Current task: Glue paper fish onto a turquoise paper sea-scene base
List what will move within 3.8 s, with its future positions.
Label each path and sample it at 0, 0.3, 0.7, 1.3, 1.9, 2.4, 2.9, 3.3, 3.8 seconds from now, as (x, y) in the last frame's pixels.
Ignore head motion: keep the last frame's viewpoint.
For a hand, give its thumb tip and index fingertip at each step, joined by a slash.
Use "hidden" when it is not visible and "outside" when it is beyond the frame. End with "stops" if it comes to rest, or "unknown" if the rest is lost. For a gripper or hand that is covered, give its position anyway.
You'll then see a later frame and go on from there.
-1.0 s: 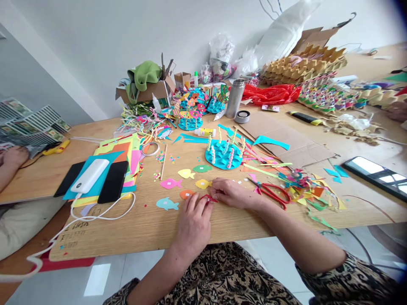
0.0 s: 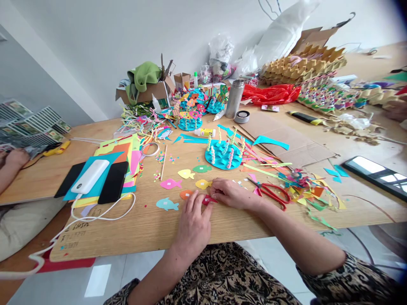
right hand: (214, 194)/(215, 199) (213, 194)/(214, 199) (212, 193)/(213, 198) (213, 190)/(215, 193) (213, 199)/(208, 202) (208, 199)/(210, 203) (237, 179)/(236, 184) (271, 175)/(264, 177) (269, 176)/(267, 179)

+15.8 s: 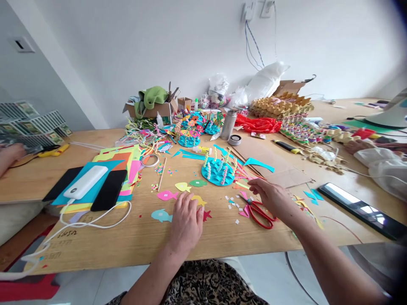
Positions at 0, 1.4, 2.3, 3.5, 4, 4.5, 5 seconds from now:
left hand: (200, 207)/(200, 204) (199, 193)/(201, 188) stops
right hand: (256, 188)/(245, 185) (205, 186)/(202, 187) stops

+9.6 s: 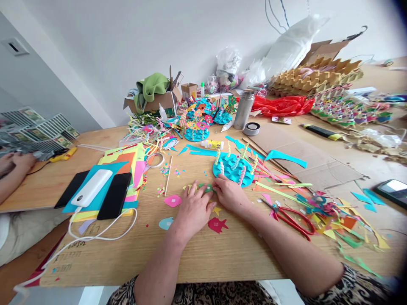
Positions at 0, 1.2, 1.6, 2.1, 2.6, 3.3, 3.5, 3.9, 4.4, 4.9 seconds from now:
right hand: (216, 186)/(214, 190) (216, 187)/(214, 192) (216, 187)/(214, 191) (216, 186)/(214, 191) (215, 186)/(214, 191) (214, 185)/(212, 191) (213, 184)/(211, 189) (212, 182)/(210, 186) (215, 179)/(209, 172) (216, 189)/(215, 191)

